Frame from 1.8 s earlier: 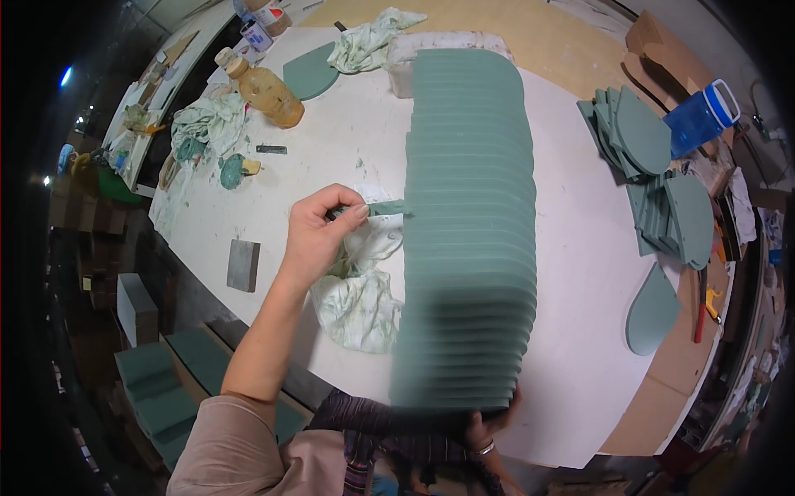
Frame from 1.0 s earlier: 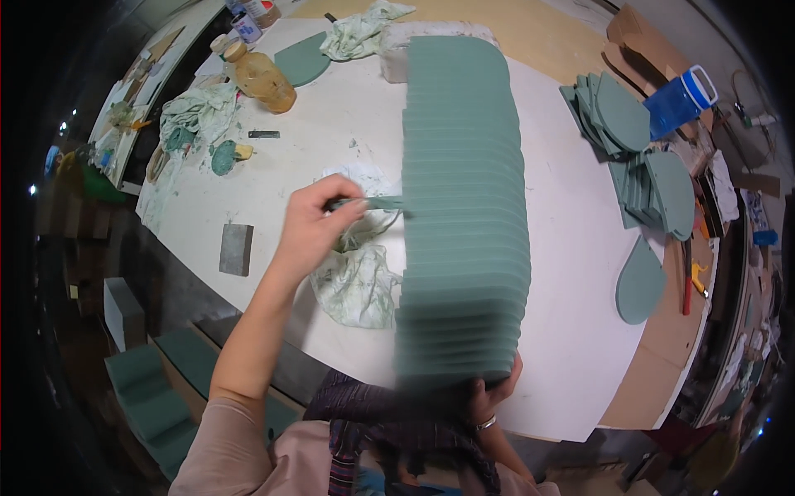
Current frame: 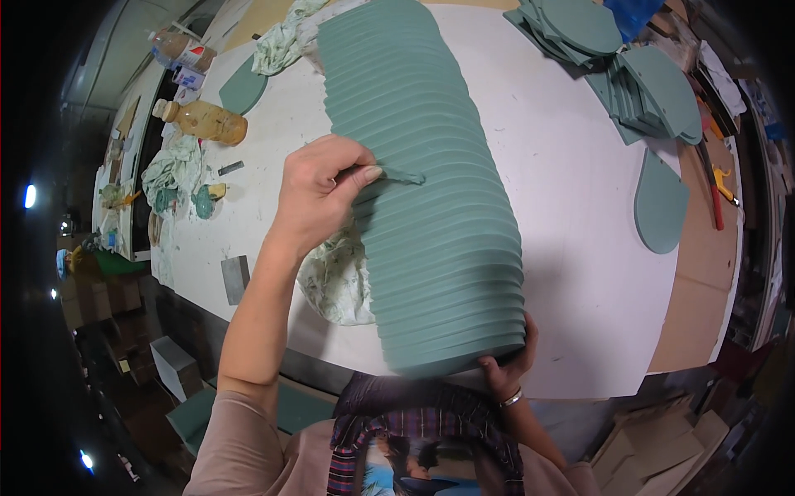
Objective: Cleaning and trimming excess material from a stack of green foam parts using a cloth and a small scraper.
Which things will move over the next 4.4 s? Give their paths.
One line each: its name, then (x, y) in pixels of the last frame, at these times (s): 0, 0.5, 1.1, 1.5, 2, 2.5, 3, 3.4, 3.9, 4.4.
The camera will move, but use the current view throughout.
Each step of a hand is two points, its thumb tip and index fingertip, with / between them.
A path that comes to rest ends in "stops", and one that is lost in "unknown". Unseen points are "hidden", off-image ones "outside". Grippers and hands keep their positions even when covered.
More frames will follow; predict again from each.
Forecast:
green-coated scraper: (390, 175) (393, 182) (390, 182) (391, 175) (390, 181) (370, 178) (338, 216) (341, 228) (342, 232) (341, 244)
left hand: (375, 173)/(367, 169) (378, 176)/(371, 171) (374, 176)/(366, 172) (375, 174)/(367, 172) (374, 177)/(364, 176) (359, 179)/(353, 179) (331, 220)/(322, 221) (330, 231)/(322, 230) (327, 232)/(321, 231) (330, 247)/(322, 245)

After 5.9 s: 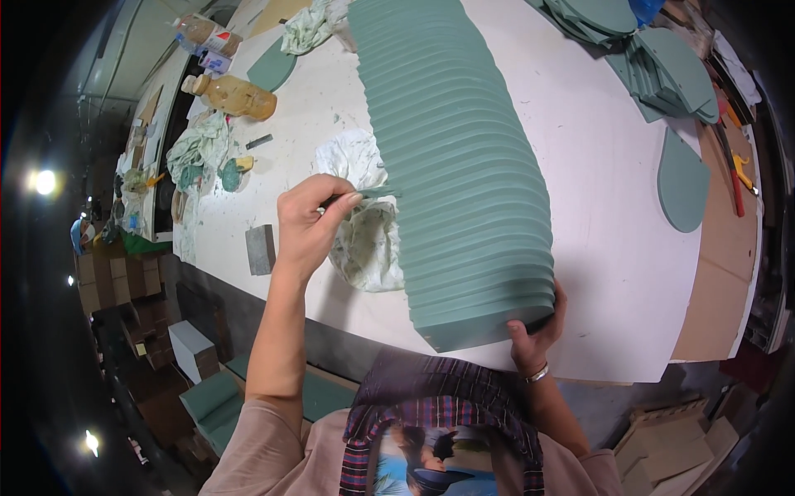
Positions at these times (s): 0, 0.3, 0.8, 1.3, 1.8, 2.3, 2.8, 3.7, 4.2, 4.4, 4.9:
green-coated scraper: (369, 193) (370, 191) (374, 181) (368, 221) (382, 243) (376, 239) (384, 250) (401, 244) (403, 237) (405, 245) (395, 237)
left hand: (355, 197)/(349, 197) (357, 193)/(348, 194) (362, 183)/(354, 186) (352, 223)/(354, 225) (374, 244)/(363, 245) (365, 241)/(363, 235) (357, 247)/(369, 237) (370, 242)/(391, 238) (364, 237)/(389, 232) (371, 242)/(396, 240) (367, 236)/(381, 228)

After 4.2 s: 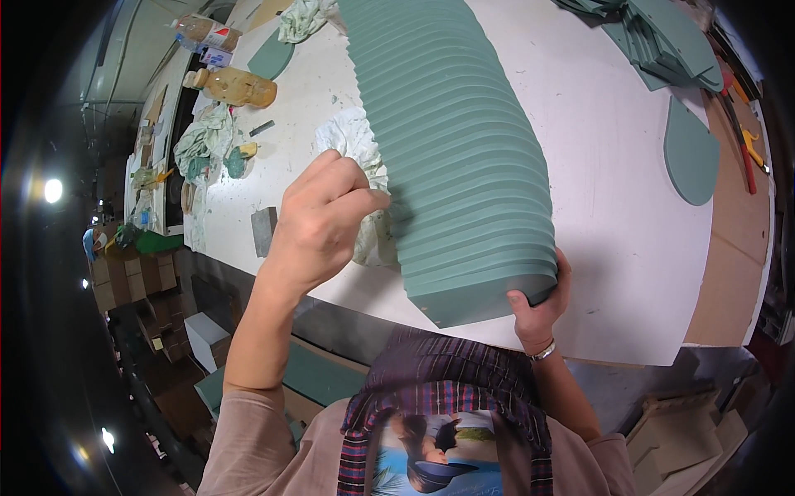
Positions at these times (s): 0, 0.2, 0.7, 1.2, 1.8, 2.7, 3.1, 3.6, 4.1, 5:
green-coated scraper: (393, 205) (395, 212) (387, 206) (376, 200) (384, 200) (518, 232) (522, 225) (370, 201) (376, 245) (397, 283)
left hand: (354, 207)/(377, 199) (362, 211)/(385, 207) (359, 207)/(371, 197) (360, 203)/(360, 192) (370, 204)/(364, 201) (493, 226)/(495, 223) (493, 222)/(499, 219) (362, 206)/(354, 211) (370, 248)/(359, 253) (389, 289)/(384, 287)

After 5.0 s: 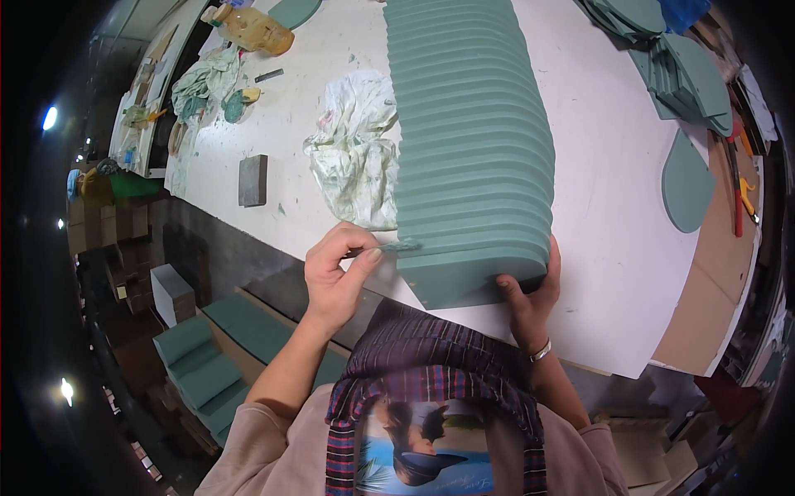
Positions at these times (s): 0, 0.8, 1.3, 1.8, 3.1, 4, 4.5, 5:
stack of green foam parts: (472, 134) (473, 145) (477, 152) (470, 155) (468, 150) (467, 146) (470, 139) (468, 126)
green-coated scraper: (388, 247) (415, 244) (420, 234) (416, 231) (434, 208) (468, 213) (395, 195) (374, 188)
left hand: (378, 252)/(373, 249) (391, 237)/(388, 235) (398, 221)/(396, 220) (395, 212)/(393, 210) (419, 199)/(407, 198) (447, 195)/(442, 192) (381, 191)/(372, 190) (366, 190)/(357, 191)

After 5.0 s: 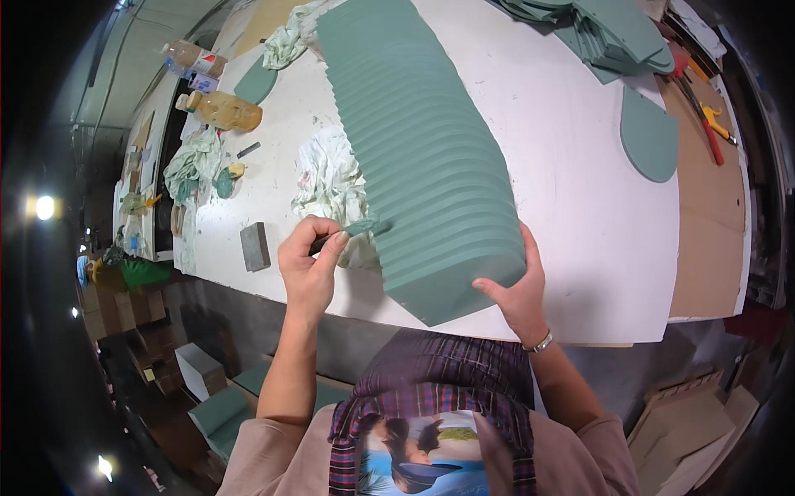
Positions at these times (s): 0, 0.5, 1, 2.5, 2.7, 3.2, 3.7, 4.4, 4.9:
stack of green foam parts: (425, 155) (420, 147) (421, 132) (418, 117) (425, 134) (422, 143) (419, 151) (408, 139) (419, 134)
green-coated scraper: (350, 229) (335, 231) (337, 206) (224, 201) stops
stained white cloth: (332, 192) (332, 192) (332, 192) (359, 203) (331, 171) (414, 224) (341, 256) (486, 224) (339, 230)
left hand: (346, 233)/(339, 235) (330, 234)/(329, 237) (335, 211)/(333, 214) (369, 237)/(373, 211) (316, 179)/(327, 158) (373, 251)/(400, 248) (299, 274)/(316, 253) (470, 259)/(504, 242) (331, 133)/(330, 124)
right hand: (475, 281)/(517, 224) (480, 287)/(520, 224) (487, 288)/(526, 227) (499, 293)/(530, 232) (493, 291)/(530, 231) (474, 284)/(514, 228) (469, 281)/(516, 216) (468, 282)/(498, 222) (476, 287)/(514, 219)

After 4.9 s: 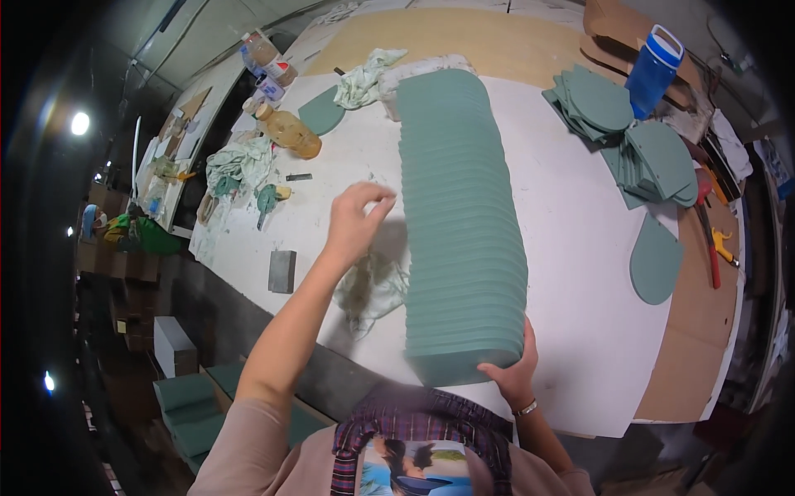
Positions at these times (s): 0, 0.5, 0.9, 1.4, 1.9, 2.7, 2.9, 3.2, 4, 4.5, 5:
stack of green foam parts: (462, 223) (463, 216) (469, 216) (456, 210) (444, 195) stops
small dark metal blade: (298, 177) (298, 177) (298, 177) (308, 178) (317, 160) (422, 166) (415, 168) (426, 165) (420, 164) (416, 163) hidden
left hand: (391, 204)/(392, 195) (420, 173)/(416, 167) (370, 205)/(369, 203) (305, 178)/(306, 175) (313, 165)/(312, 161) (423, 165)/(422, 159) (415, 168)/(414, 161) (427, 164)/(423, 159) (412, 163)/(410, 158) stops
right hand: (475, 365)/(522, 315) (480, 375)/(528, 321) (481, 369)/(529, 319) (494, 366)/(550, 329) (508, 350)/(553, 332) (473, 185)/(510, 163) stops

